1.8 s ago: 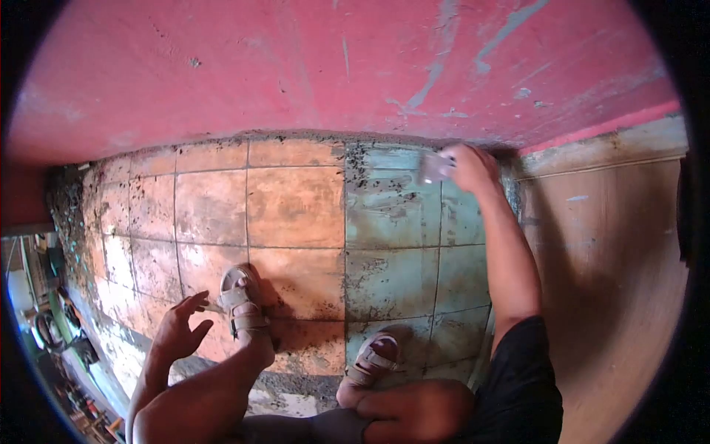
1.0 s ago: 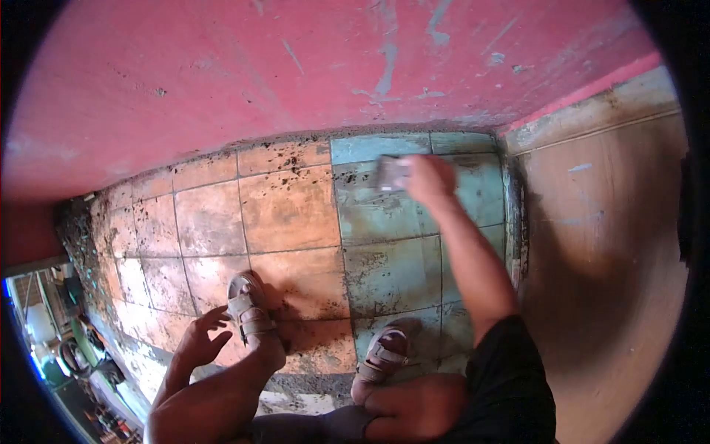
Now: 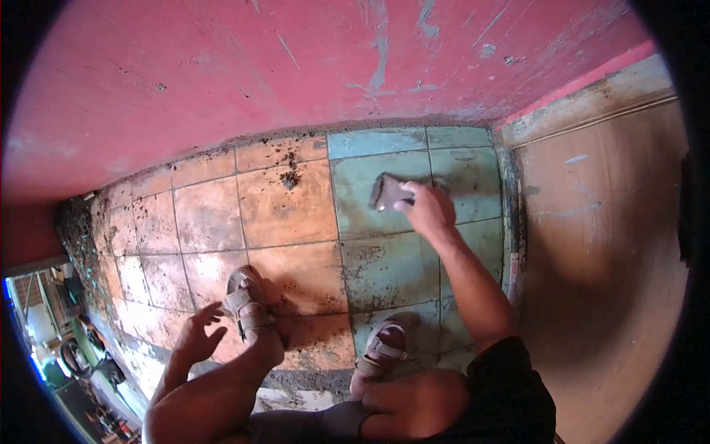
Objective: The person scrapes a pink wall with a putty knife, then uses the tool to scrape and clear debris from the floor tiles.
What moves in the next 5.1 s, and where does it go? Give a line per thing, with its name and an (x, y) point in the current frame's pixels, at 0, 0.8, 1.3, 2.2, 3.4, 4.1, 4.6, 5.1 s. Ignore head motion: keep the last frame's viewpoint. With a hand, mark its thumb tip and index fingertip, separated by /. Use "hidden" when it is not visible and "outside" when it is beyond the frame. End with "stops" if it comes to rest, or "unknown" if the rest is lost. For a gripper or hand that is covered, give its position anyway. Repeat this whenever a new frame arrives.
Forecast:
metal putty knife: (390, 193) (294, 217) (106, 218) (110, 223) (268, 178) (279, 157) (260, 155) (241, 160)
left hand: (225, 331)/(219, 304) (140, 358)/(118, 332) unknown
right hand: (399, 205)/(405, 185) (323, 245)/(319, 209) (114, 232)/(114, 212) (122, 240)/(113, 224) (283, 192)/(283, 160) (291, 170)/(284, 142) (276, 167)/(272, 142) (255, 164)/(257, 143)

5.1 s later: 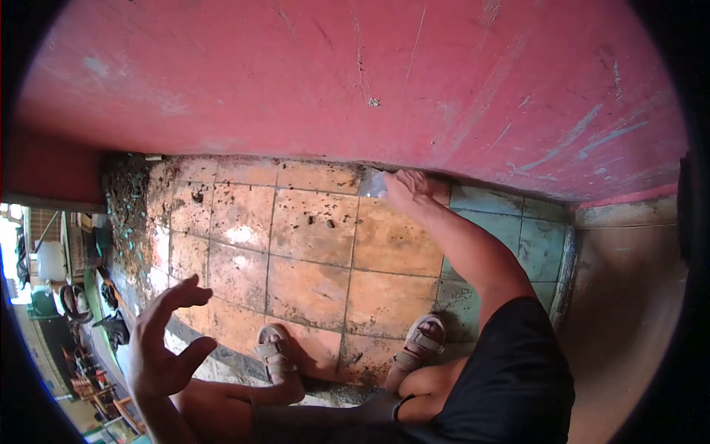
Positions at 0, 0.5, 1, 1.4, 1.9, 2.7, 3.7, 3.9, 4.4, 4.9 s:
metal putty knife: (373, 184) (345, 180) (376, 212) (371, 198) (257, 209) (350, 218) (525, 328) (533, 347) (435, 331) (457, 311)
left hand: (219, 346)/(193, 279) (227, 381)/(194, 310) (175, 383)/(145, 319) (196, 382)/(168, 320) (207, 386)/(181, 324) (233, 383)/(197, 309) (242, 381)/(258, 346) (252, 380)/(271, 343) (224, 352)/(217, 297) (239, 342)/(245, 299)
right hand: (388, 194)/(390, 173) (353, 190)/(357, 172) (387, 223)/(387, 204) (380, 209)/(373, 180) (279, 220)/(269, 195) (361, 231)/(354, 205) (534, 345)/(542, 330) (532, 364)/(545, 339) (436, 344)/(443, 325) (455, 324)/(462, 307)

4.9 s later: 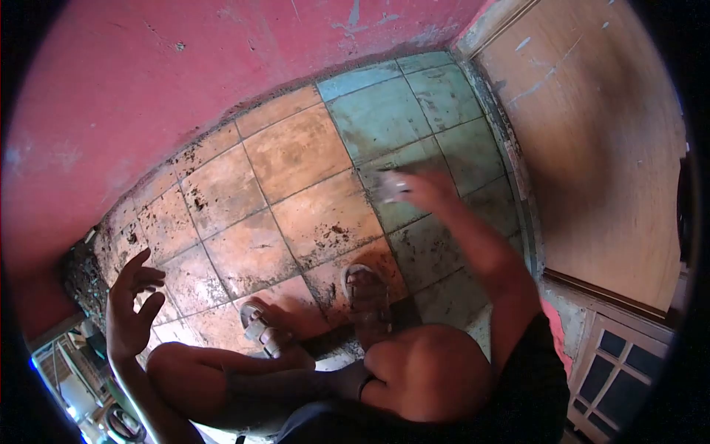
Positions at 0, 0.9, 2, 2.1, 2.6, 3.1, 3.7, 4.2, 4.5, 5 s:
metal putty knife: (390, 186) (388, 146) (248, 206) (306, 174) (288, 246) (302, 257) (515, 260) (508, 233) (507, 206) (446, 197)
left hand: (163, 299)/(148, 250) (140, 326)/(122, 290) (141, 324)/(117, 281) (138, 330)/(117, 292) (138, 306)/(119, 261) (138, 317)/(120, 273) (139, 278)/(127, 246) (154, 264)/(143, 234) stops
right hand: (397, 200)/(394, 181) (389, 161)/(384, 131) (262, 216)/(253, 194) (311, 188)/(303, 160) (302, 252)/(288, 229) (312, 259)/(299, 238) (515, 268)/(527, 259) (510, 241)/(518, 227) (507, 217)/(515, 198) (451, 213)/(454, 188)

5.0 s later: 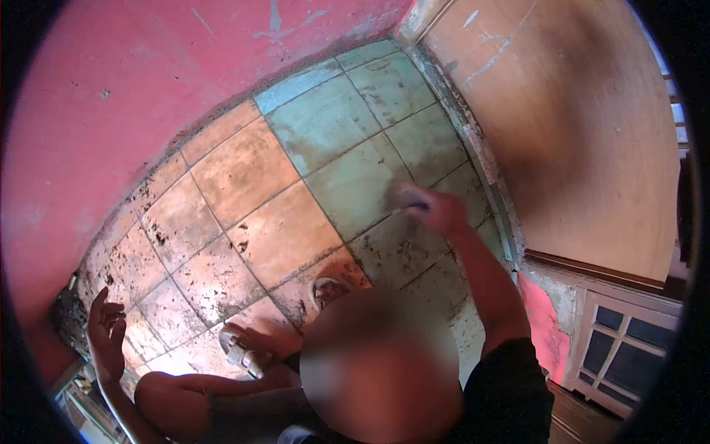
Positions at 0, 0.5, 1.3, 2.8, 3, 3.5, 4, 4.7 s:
metal putty knife: (403, 196) (369, 225) (454, 230) (351, 177) (258, 218) (339, 127) (416, 114) (441, 199)
left hand: (121, 317)/(105, 286) (119, 298)/(106, 265) (116, 325)/(100, 296) (110, 324)/(93, 296) (113, 329)/(94, 300) (114, 334)/(95, 307) (117, 357)/(97, 330) (131, 339)/(100, 295)
right hand: (411, 213)/(411, 185) (383, 237)/(383, 209) (455, 246)/(468, 227) (352, 191)/(347, 166) (273, 228)/(262, 204) (340, 139)/(338, 119) (418, 123)/(420, 104) (444, 215)/(455, 195)

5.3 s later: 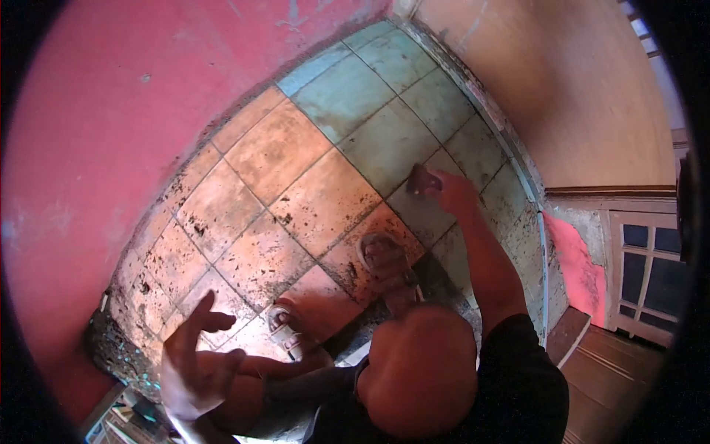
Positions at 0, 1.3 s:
metal putty knife: (422, 181) (485, 125)
left hand: (238, 357)/(206, 297) (220, 274)/(212, 229)
right hand: (428, 192)/(430, 171) (488, 143)/(495, 125)

